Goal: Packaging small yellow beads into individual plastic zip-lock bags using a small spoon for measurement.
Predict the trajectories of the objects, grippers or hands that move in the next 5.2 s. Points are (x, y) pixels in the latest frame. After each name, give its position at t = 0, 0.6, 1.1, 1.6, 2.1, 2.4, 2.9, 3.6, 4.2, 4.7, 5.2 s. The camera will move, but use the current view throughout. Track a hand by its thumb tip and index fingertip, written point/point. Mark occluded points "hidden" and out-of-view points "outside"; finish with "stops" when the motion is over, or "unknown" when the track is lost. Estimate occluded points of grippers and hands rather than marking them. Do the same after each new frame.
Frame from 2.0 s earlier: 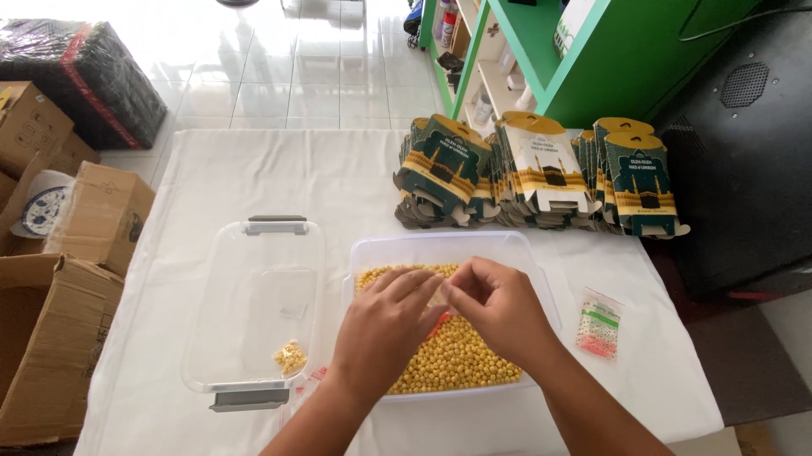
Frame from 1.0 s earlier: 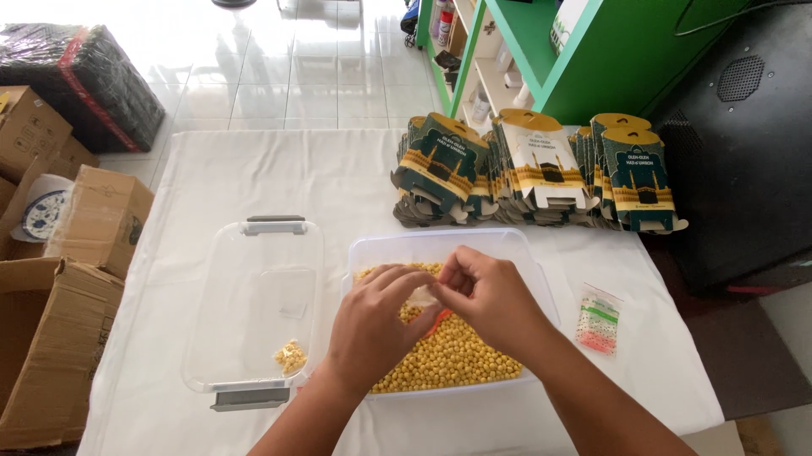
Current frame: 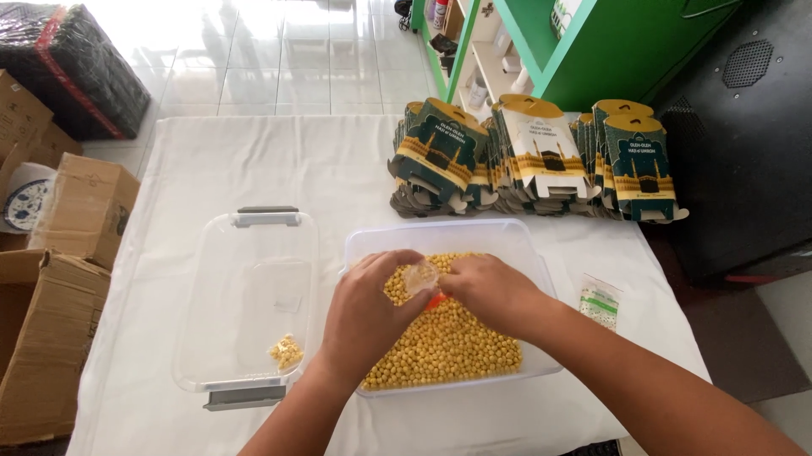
red plastic spoon: (439, 299) (457, 307) (479, 257) (477, 247) (460, 333) (463, 328) (482, 283) (468, 258) (483, 248) (452, 313) (465, 299)
right hand: (453, 295)/(455, 299) (473, 302)/(473, 308) (485, 244)/(484, 252) (505, 241)/(498, 247) (472, 313)/(467, 328) (481, 317)/(469, 324) (500, 267)/(490, 278) (482, 243)/(477, 249) (509, 238)/(502, 240) (461, 295)/(455, 306) (483, 290)/(471, 295)

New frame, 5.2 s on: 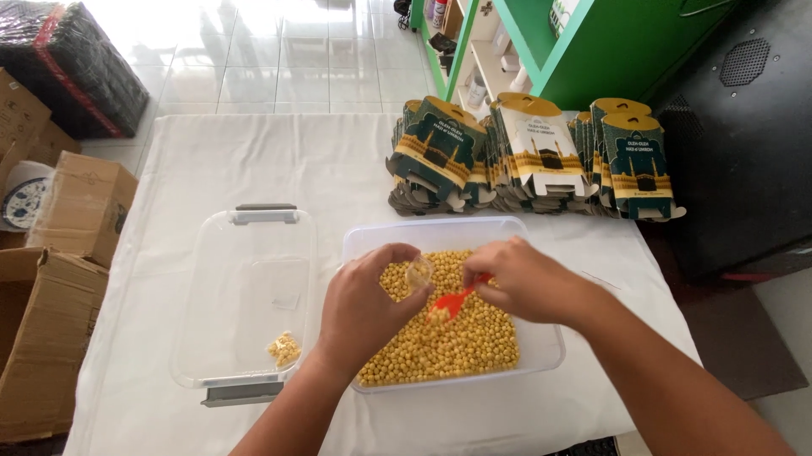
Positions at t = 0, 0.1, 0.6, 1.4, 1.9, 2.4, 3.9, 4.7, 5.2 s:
red plastic spoon: (462, 296) (469, 288) (485, 267) (472, 247) (452, 334) stops
small clear zip-lock bag: (417, 274) (417, 274) (419, 277) (417, 280) (420, 275) (425, 273) (430, 285) (431, 291) (426, 283)
left hand: (429, 284)/(416, 253) (429, 286)/(416, 253) (430, 290)/(417, 255) (430, 291)/(417, 263) (437, 288)/(412, 274) (441, 289)/(416, 265) (425, 276)/(416, 274) (424, 274)/(427, 281) (420, 264)/(419, 267)
right hand: (480, 287)/(468, 292) (482, 277)/(472, 283) (505, 262)/(493, 264) (494, 238)/(490, 239) (469, 337)/(465, 336) (423, 288)/(432, 297) (435, 275)/(439, 283) (437, 274)/(438, 280) (437, 269)/(439, 272)

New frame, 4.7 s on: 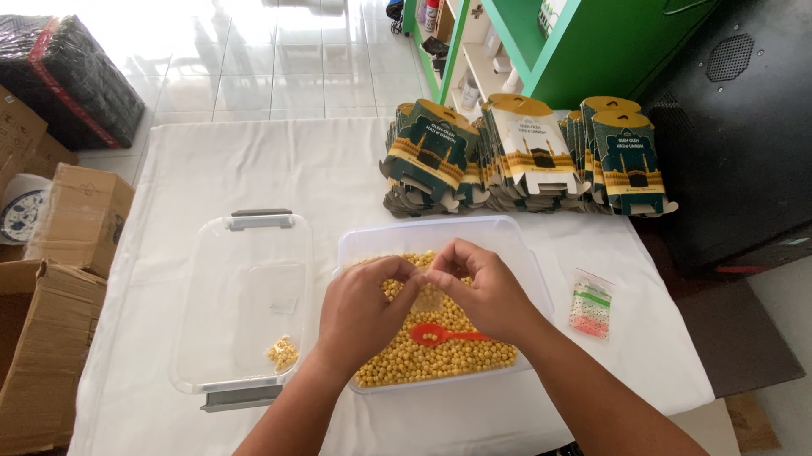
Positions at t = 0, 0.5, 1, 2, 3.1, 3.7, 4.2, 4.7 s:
small clear zip-lock bag: (426, 291) (421, 283) (423, 281) (421, 282) (242, 294) (271, 336) (289, 353) (289, 353)
left hand: (419, 275)/(422, 282) (414, 265)/(414, 268) (414, 268)/(413, 269) (414, 268)/(415, 274) (238, 295)/(245, 298) (262, 338)/(259, 340) (278, 318)/(285, 320) (306, 403)/(305, 409)
right hand: (432, 274)/(434, 280) (432, 270)/(434, 272) (435, 270)/(437, 271) (426, 275)/(433, 277) (434, 278)/(442, 286) (429, 282)/(438, 285) (437, 280)/(441, 283) (360, 394)/(362, 399)

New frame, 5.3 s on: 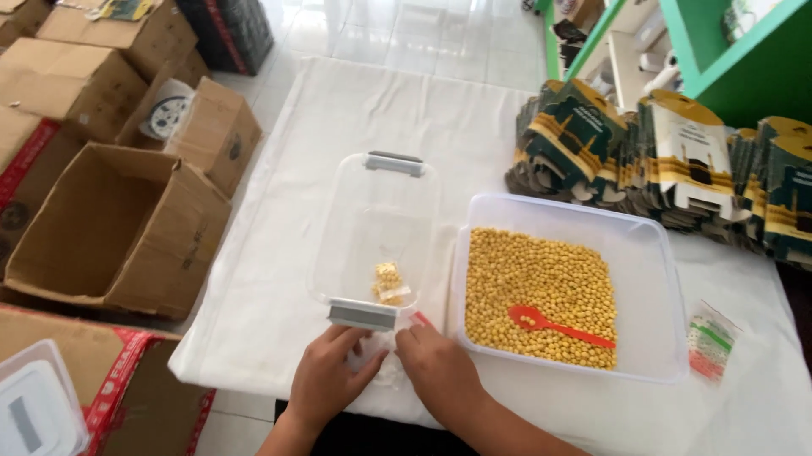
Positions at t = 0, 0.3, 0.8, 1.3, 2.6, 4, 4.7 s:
small clear zip-lock bag: hidden (389, 346) (499, 325) (534, 289) (561, 248) stops
left hand: (382, 352)/(375, 335) (380, 357)/(375, 356) (472, 328)/(467, 322) (379, 347)/(371, 343) (564, 230)/(575, 225) (565, 236)/(562, 240) (569, 238)/(558, 243)
right hand: (406, 348)/(410, 357) (408, 372)/(409, 372) (514, 311)/(521, 317) (564, 297)/(563, 308) (564, 242)/(561, 244) (561, 246)/(560, 263) (564, 242)/(569, 258)

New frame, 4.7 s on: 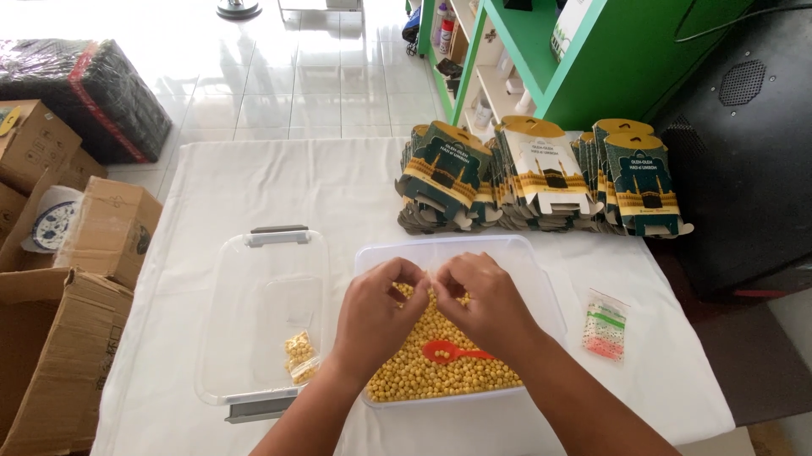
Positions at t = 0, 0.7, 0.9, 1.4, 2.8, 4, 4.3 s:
red plastic spoon: (461, 352) (461, 352) (461, 352) (461, 352) (461, 352) (462, 351) (442, 325)
left hand: (432, 280)/(427, 285) (432, 286)/(428, 294) (432, 286)/(426, 297) (427, 278)/(420, 289) (435, 297)/(434, 260) (432, 289)/(433, 258) (431, 288)/(427, 252)
right hand: (431, 284)/(441, 296) (433, 284)/(448, 301) (443, 277)/(453, 296) (439, 278)/(439, 283) (428, 293)/(426, 290) (485, 356)/(480, 348) (464, 331)/(461, 333)

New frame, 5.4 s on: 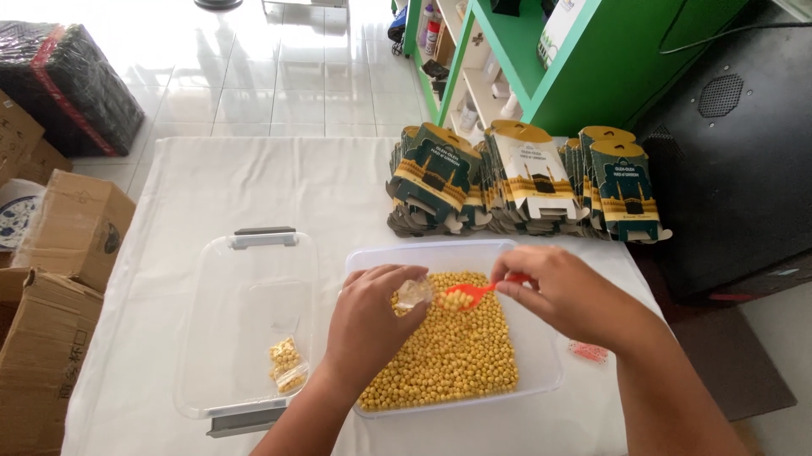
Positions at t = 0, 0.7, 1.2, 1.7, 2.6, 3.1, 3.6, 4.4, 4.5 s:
red plastic spoon: (485, 290) (466, 271) (442, 320) (457, 339) (482, 274) (462, 269) (458, 333) (486, 285) (485, 277)
right hand: (497, 278)/(487, 280) (484, 268)/(495, 277) (462, 310)/(459, 315) (472, 329)/(460, 334) (500, 268)/(494, 272) (484, 265)/(478, 262) (474, 319)/(468, 327) (501, 277)/(493, 282) (501, 266)/(495, 266)

